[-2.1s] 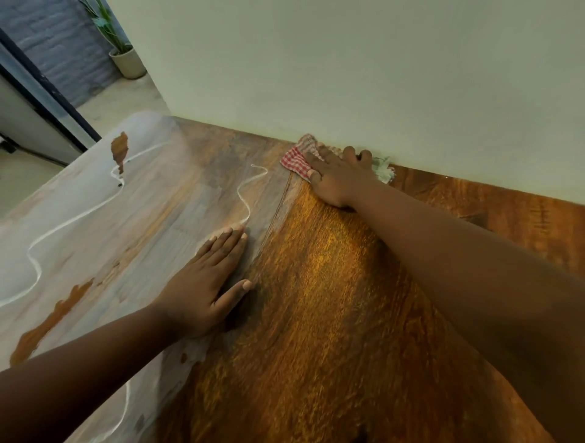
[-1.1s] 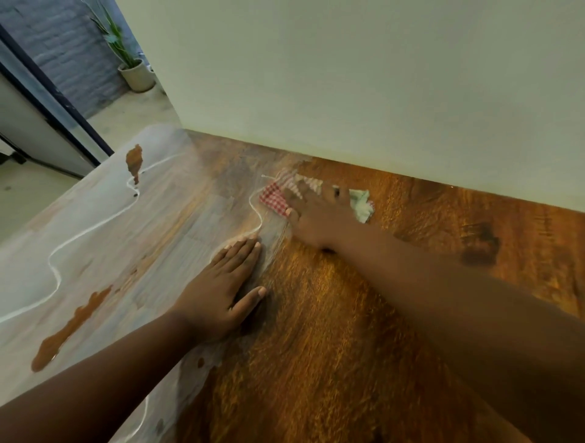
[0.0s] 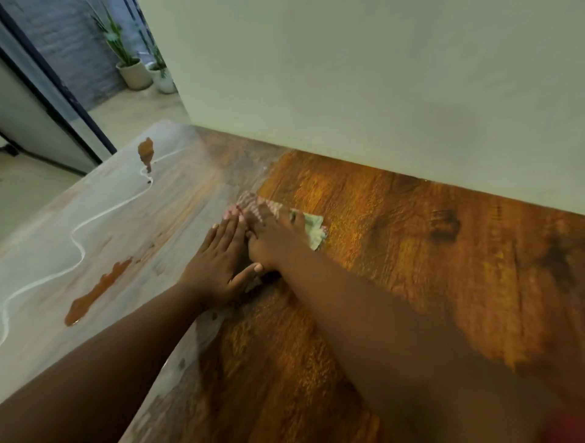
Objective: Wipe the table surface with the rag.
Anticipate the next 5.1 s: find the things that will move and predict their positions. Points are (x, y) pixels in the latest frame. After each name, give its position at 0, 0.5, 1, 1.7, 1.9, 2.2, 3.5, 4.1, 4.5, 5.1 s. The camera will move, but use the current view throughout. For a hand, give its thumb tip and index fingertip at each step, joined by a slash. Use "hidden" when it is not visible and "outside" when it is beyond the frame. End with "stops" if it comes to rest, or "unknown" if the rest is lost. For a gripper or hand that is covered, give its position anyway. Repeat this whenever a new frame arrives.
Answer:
red and green checkered rag: (274, 223) (237, 286) (201, 350) outside outside outside outside outside outside (65, 417)
left hand: (262, 262)/(243, 214) (199, 358)/(188, 285) (128, 424)/(154, 338) outside outside/(68, 421) (25, 421)/(82, 339) (95, 355)/(126, 302) (94, 357)/(123, 301) (62, 329)/(108, 272) (90, 297)/(134, 250)
right hand: (249, 230)/(248, 205) (206, 302)/(206, 264) (160, 366)/(167, 321) outside/(80, 434) outside outside outside outside outside/(26, 436) (46, 418)/(64, 371)

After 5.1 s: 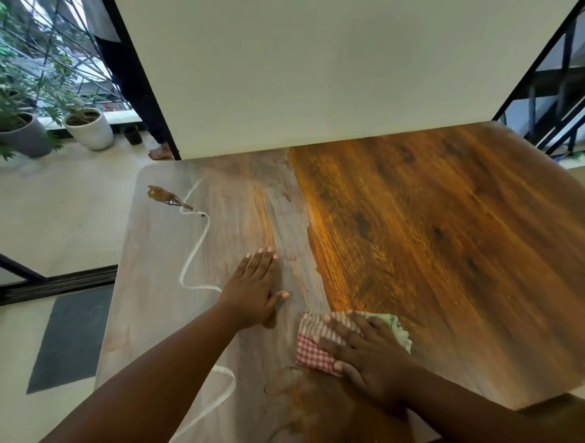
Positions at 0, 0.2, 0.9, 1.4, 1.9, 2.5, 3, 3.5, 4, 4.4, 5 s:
red and green checkered rag: (353, 343) (350, 371) (336, 350) (318, 288) (307, 261) (296, 227) (290, 203) (318, 318) (307, 275) (290, 208) (278, 165)
left hand: (285, 290)/(274, 252) (286, 281)/(272, 246) (282, 267)/(270, 236) (261, 249)/(254, 222) (249, 231)/(241, 207) (252, 208)/(246, 188) (249, 206)/(248, 187) (250, 205)/(248, 188) (250, 206)/(248, 188) (247, 203)/(244, 186) (244, 199)/(237, 182)
right hand: (338, 359)/(318, 335) (337, 401)/(321, 368) (322, 369)/(304, 345) (300, 302)/(287, 278) (291, 273)/(280, 252) (283, 238)/(272, 221) (277, 211)/(266, 197) (305, 342)/(289, 317) (294, 289)/(280, 273) (281, 218)/(269, 203) (267, 173)/(259, 162)

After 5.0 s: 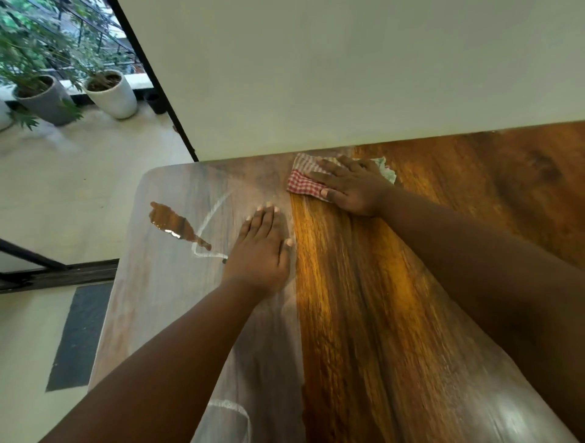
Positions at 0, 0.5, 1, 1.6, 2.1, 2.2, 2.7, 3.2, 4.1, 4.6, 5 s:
red and green checkered rag: (340, 176) (345, 187) (342, 165) (343, 162) (298, 169) (304, 179) (326, 205) (328, 233) outside outside outside
left hand: (288, 239)/(277, 205) (288, 237)/(279, 204) (288, 237)/(277, 204) (289, 236)/(279, 205) (289, 236)/(278, 205) (289, 236)/(278, 205) (287, 236)/(276, 203) (269, 281)/(261, 239) (275, 441)/(253, 370) outside/(243, 413) outside/(236, 420)
right hand: (322, 190)/(310, 169) (334, 184)/(329, 162) (335, 162)/(326, 156) (333, 159)/(326, 152) (288, 171)/(278, 158) (294, 183)/(285, 167) (312, 214)/(306, 189) (313, 242)/(309, 214) outside/(339, 412) outside outside

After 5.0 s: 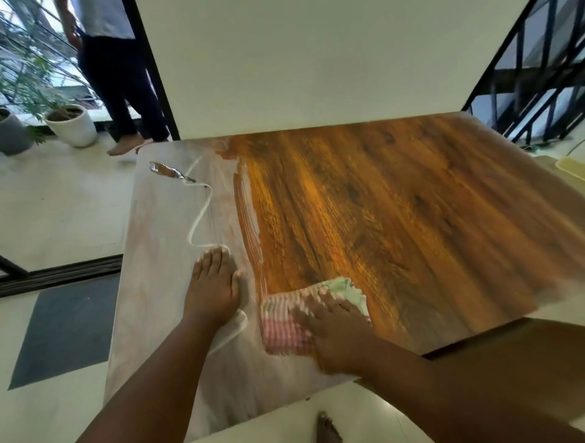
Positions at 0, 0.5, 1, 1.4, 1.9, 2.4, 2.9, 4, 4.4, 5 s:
red and green checkered rag: (314, 318) (339, 366) (329, 365) (302, 366) (316, 365) (294, 372) (291, 354) (257, 250) (254, 232) (240, 177)
left hand: (236, 271)/(223, 247) (233, 269)/(221, 248) (233, 269)/(222, 247) (232, 269)/(221, 248) (231, 269)/(222, 247) (231, 270)/(220, 248) (231, 270)/(221, 249) (185, 231)/(174, 209) (183, 207)/(172, 189) (183, 200)/(171, 184)
right hand: (308, 330)/(291, 302) (344, 374)/(313, 357) (326, 368)/(310, 354) (281, 375)/(275, 350) (291, 413)/(283, 361) (274, 421)/(269, 383) (272, 376)/(273, 354) (234, 261)/(236, 235) (231, 242)/(233, 218) (223, 182)/(225, 168)

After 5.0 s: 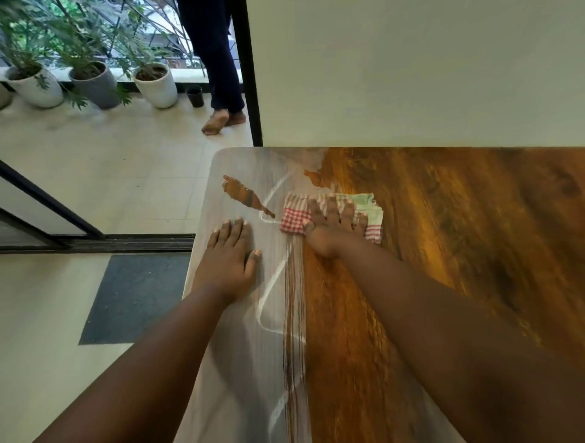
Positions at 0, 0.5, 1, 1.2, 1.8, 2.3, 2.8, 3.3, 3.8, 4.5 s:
red and green checkered rag: (332, 216) (351, 297) (325, 183) (326, 187) (330, 185) (317, 158) (290, 158) (284, 161) (294, 170) (296, 187)
right hand: (308, 222)/(312, 198) (321, 310)/(328, 272) (303, 188)/(307, 169) (304, 193)/(308, 171) (319, 180)/(315, 178) (304, 160)/(306, 149) (276, 162)/(279, 146) (271, 167)/(274, 150) (268, 173)/(261, 151) (266, 189)/(263, 166)

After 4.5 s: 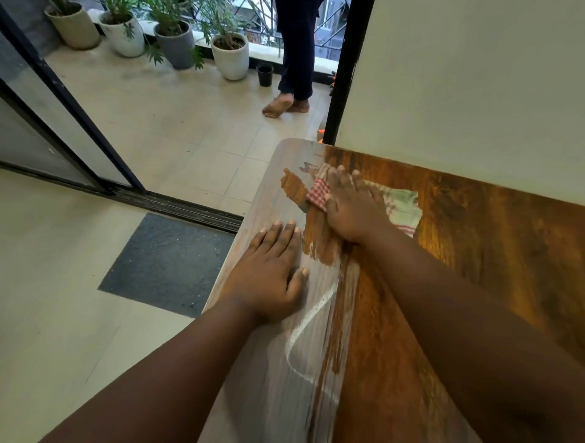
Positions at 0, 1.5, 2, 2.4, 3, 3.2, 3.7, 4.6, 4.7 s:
red and green checkered rag: (365, 203) outside (354, 408) outside outside outside outside outside outside
left hand: (304, 265)/(299, 222) (290, 262)/(297, 225) (239, 391)/(250, 327) (244, 362)/(249, 314) stops
right hand: (329, 196)/(333, 168) outside/(281, 437) (304, 389)/(314, 336) outside outside outside outside outside outside

